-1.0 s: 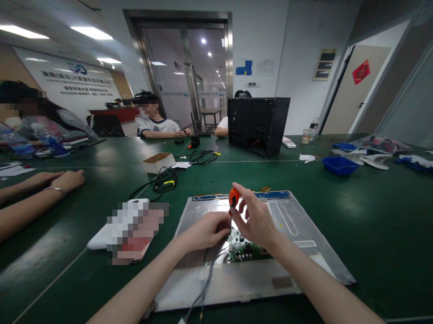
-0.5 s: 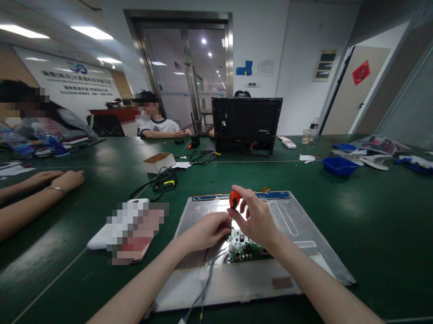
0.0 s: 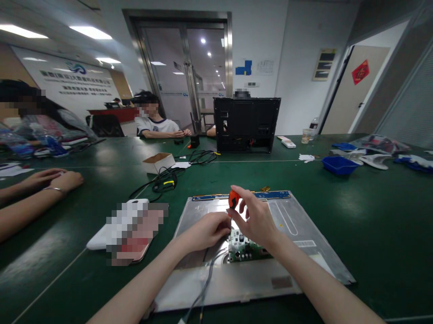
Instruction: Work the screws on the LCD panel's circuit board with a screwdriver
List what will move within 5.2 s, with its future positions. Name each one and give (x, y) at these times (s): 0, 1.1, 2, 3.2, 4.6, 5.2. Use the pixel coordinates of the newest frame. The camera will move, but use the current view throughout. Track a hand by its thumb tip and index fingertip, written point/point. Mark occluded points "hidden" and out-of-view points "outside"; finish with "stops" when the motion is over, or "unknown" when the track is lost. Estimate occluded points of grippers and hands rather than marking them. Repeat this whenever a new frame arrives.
orange and black screwdriver: (233, 202) (234, 201) (241, 196) (239, 196) (239, 210) (242, 208)
left hand: (228, 231)/(229, 232) (228, 231)/(231, 233) (221, 225)/(226, 225) (215, 223)/(217, 228) (223, 260)/(233, 264) (227, 260)/(230, 263)
right hand: (231, 208)/(230, 190) (230, 207)/(231, 188) (237, 202)/(241, 182) (235, 203)/(238, 182) (236, 216)/(239, 193) (238, 216)/(243, 192)

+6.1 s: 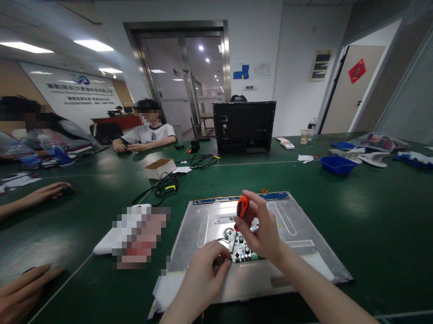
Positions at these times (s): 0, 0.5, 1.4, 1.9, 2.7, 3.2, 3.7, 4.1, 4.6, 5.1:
orange and black screwdriver: (242, 210) (232, 221) (230, 221) (230, 222) (227, 222) (228, 225) stops
right hand: (237, 219)/(241, 194) (229, 232)/(227, 207) (224, 233)/(227, 208) (225, 233)/(225, 210) (227, 232)/(222, 206) (229, 236)/(223, 211) (229, 236)/(224, 210) (228, 234)/(226, 212) stops

